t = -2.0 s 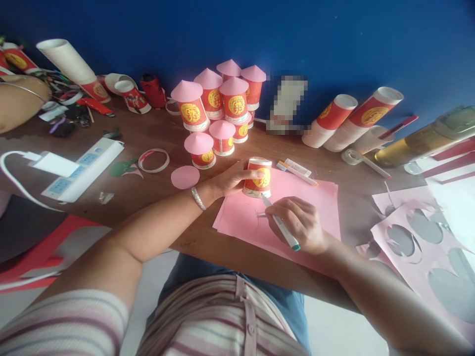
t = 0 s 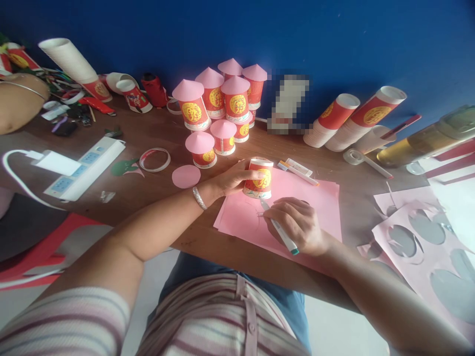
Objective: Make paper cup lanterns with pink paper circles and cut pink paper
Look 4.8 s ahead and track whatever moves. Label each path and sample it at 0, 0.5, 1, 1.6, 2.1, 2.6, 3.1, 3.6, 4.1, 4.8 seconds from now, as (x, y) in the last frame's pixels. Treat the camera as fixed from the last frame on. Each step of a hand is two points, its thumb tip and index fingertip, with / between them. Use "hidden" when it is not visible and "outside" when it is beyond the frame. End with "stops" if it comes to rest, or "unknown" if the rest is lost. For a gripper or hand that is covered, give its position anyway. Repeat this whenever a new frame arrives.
right hand: (272, 213)/(263, 220) (267, 216)/(260, 222) (269, 216)/(262, 221) (271, 210)/(265, 213) stops

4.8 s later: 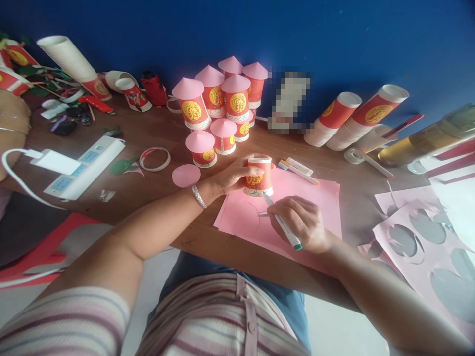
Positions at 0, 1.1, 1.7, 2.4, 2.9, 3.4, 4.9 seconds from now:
white marker with green end: (283, 223) (282, 221) (281, 222) (280, 228) (276, 230) (272, 233) (280, 222)
left hand: (264, 172)/(270, 161) (263, 174)/(270, 163) (264, 174)/(269, 164) (263, 174)/(269, 163) (263, 174)/(269, 160) (269, 173)/(271, 170) (272, 178)/(269, 172)
right hand: (273, 211)/(266, 212) (271, 208)/(268, 210) (270, 210)/(266, 212) (270, 214)/(264, 220) (267, 217)/(261, 224) (262, 223)/(256, 228) (272, 209)/(265, 211)

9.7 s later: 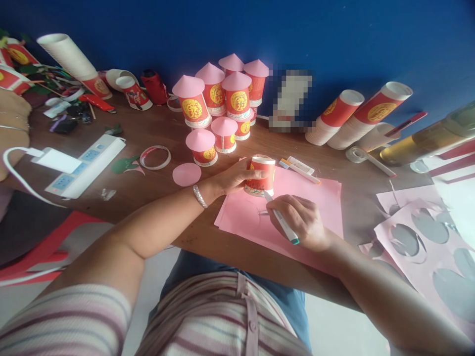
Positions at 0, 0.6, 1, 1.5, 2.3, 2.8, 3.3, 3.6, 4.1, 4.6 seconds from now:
white marker with green end: (282, 220) (282, 220) (283, 224) (282, 224) (282, 219) (281, 219) (283, 223) (282, 224) (274, 229) (284, 222)
left hand: (270, 175)/(270, 172) (271, 176)/(270, 171) (271, 175)/(270, 171) (268, 171)/(271, 158) (272, 174)/(272, 166) (272, 175)/(272, 166) (272, 174)/(273, 166) (269, 172)/(272, 161) (272, 172)/(273, 173) (272, 173)/(274, 171)
right hand: (272, 208)/(268, 209) (272, 209)/(268, 209) (272, 210)/(268, 212) (274, 210)/(266, 215) (273, 208)/(266, 208) (273, 207)/(268, 209) (273, 209)/(268, 213) (273, 210)/(267, 215) (266, 217)/(261, 224) (273, 209)/(269, 210)

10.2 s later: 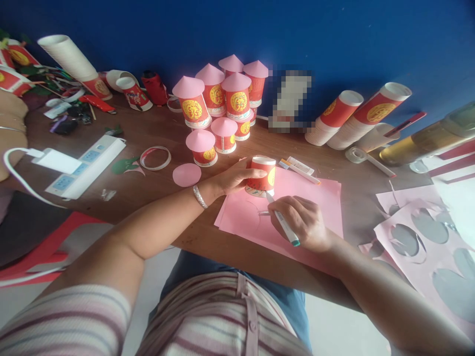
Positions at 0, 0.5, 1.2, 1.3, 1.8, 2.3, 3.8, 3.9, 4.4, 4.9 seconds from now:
white marker with green end: (283, 221) (283, 220) (284, 225) (283, 227) (280, 230) (278, 228) (276, 228) (276, 229) (275, 229) (280, 227)
left hand: (269, 174)/(272, 173) (269, 174)/(273, 173) (269, 173)/(273, 172) (268, 173)/(272, 170) (268, 173)/(269, 171) (265, 169)/(271, 162) (263, 168)/(271, 161) (264, 168)/(272, 160) (269, 172)/(267, 169) (268, 172)/(266, 168)
right hand: (275, 208)/(269, 210) (274, 208)/(270, 210) (274, 210)/(270, 213) (273, 211)/(270, 215) (271, 214)/(266, 218) (269, 214)/(267, 217) (267, 216)/(260, 221) (266, 217)/(260, 223) (265, 217)/(260, 223) (272, 212)/(266, 216)

